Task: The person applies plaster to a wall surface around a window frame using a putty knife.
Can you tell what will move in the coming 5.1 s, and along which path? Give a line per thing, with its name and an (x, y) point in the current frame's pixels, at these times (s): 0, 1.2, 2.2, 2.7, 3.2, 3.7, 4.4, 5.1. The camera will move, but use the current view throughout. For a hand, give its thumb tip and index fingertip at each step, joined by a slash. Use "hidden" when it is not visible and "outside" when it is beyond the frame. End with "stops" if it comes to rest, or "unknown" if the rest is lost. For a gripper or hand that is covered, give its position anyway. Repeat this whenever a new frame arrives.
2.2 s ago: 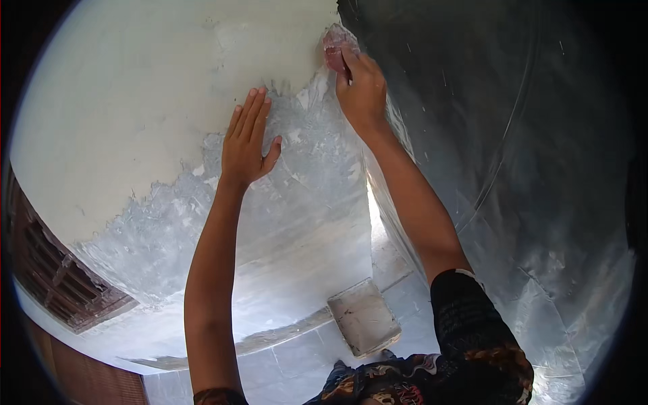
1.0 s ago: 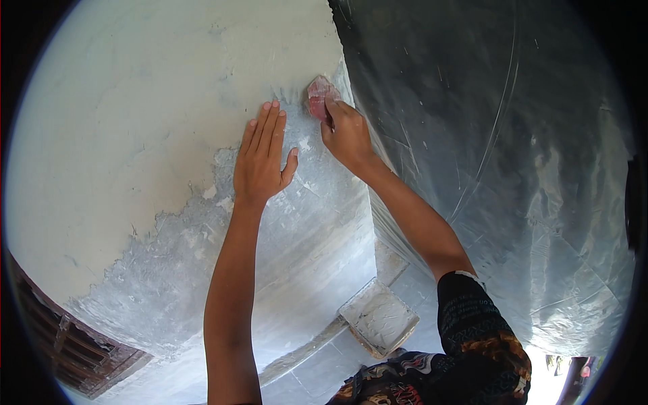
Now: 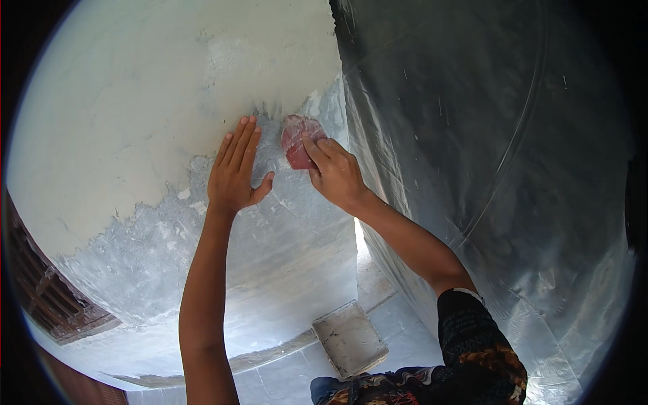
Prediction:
red plastic putty knife: (302, 141) (311, 94) (317, 107) (315, 133) (355, 47) (362, 85) (337, 83) (303, 162)
right hand: (318, 155)/(308, 124) (325, 118)/(319, 90) (330, 129)/(327, 96) (330, 150)/(322, 119) (352, 64)/(349, 54) (361, 104)/(358, 98) (339, 116)/(340, 87) (316, 175)/(310, 144)

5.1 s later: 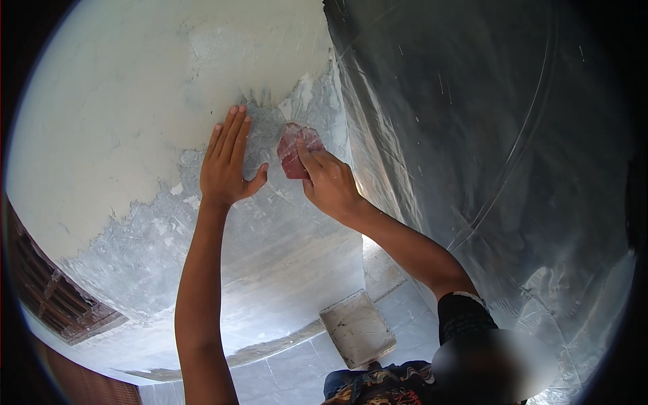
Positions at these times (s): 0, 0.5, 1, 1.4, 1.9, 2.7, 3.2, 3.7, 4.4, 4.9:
red plastic putty knife: (299, 150) (298, 143) (302, 109) (304, 72) (309, 81) (323, 54) (331, 67) (327, 59) (328, 66) (323, 81)
right hand: (313, 162)/(305, 131) (310, 155)/(303, 122) (311, 130)/(304, 95) (314, 102)/(307, 69) (320, 108)/(314, 81) (329, 89)/(326, 56) (342, 101)/(330, 67) (335, 92)/(329, 62) (335, 96)/(331, 68) (330, 113)/(328, 81)

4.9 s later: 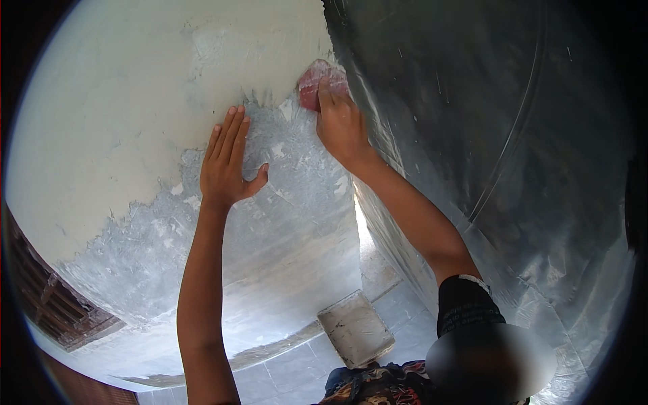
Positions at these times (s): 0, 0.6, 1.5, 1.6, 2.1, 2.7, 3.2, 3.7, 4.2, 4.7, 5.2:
red plastic putty knife: (320, 84) (304, 145) (329, 80) (314, 124) (313, 126) (340, 146) (340, 144) (347, 175) (370, 226) (372, 291) (340, 332)
right hand: (327, 115)/(325, 84) (315, 161)/(310, 132) (334, 110)/(331, 83) (317, 151)/(314, 122) (319, 152)/(316, 129) (341, 160)/(335, 158) (339, 155)/(335, 152) (351, 184)/(345, 181) (372, 234)/(369, 228) (371, 298)/(368, 294) (336, 341)/(338, 337)

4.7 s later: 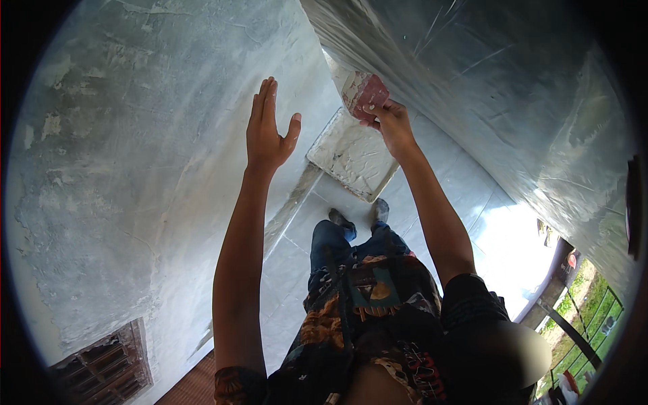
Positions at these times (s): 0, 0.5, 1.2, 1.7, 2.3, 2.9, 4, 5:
red plastic putty knife: (364, 96) (342, 164) (327, 180) (325, 186) (337, 185) (333, 200) (327, 206) (334, 173)
left hand: (296, 113)/(275, 81) (309, 170)/(301, 149) (311, 194)/(307, 176) (312, 193)/(308, 175) (305, 190)/(301, 173) (311, 196)/(307, 179) (306, 198)/(303, 181) unknown
right hand: (366, 105)/(360, 102) (343, 177)/(342, 172) (326, 188)/(327, 180) (323, 194)/(326, 190) (335, 190)/(334, 189) (332, 204)/(330, 205) (333, 214)/(329, 208) (339, 173)/(340, 171)

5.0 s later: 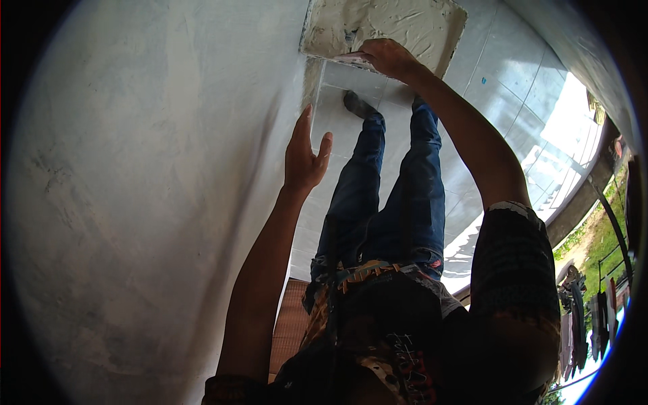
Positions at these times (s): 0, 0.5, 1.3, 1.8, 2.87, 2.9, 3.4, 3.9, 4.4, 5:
red plastic putty knife: (352, 60) (349, 56) (326, 50) (370, 62) (404, 52) (394, 53) (372, 49) (377, 42) (367, 48) (415, 54)
right hand: (361, 56)/(361, 53) (363, 54)/(358, 52) (338, 53)/(337, 53) (371, 70)/(375, 71) (414, 52)/(409, 40) (409, 53)/(404, 41) (385, 52)/(376, 38) (380, 40)/(375, 30) (369, 43)/(358, 34) (423, 54)/(409, 42)

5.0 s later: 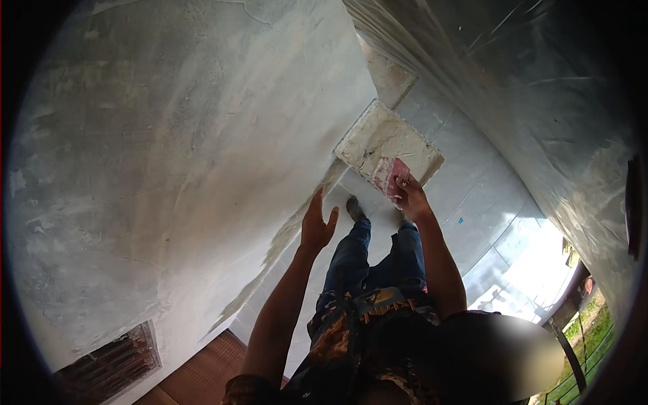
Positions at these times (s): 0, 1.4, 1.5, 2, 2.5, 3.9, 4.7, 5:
left hand: (334, 209)/(318, 187) (110, 143)/(37, 128) unknown

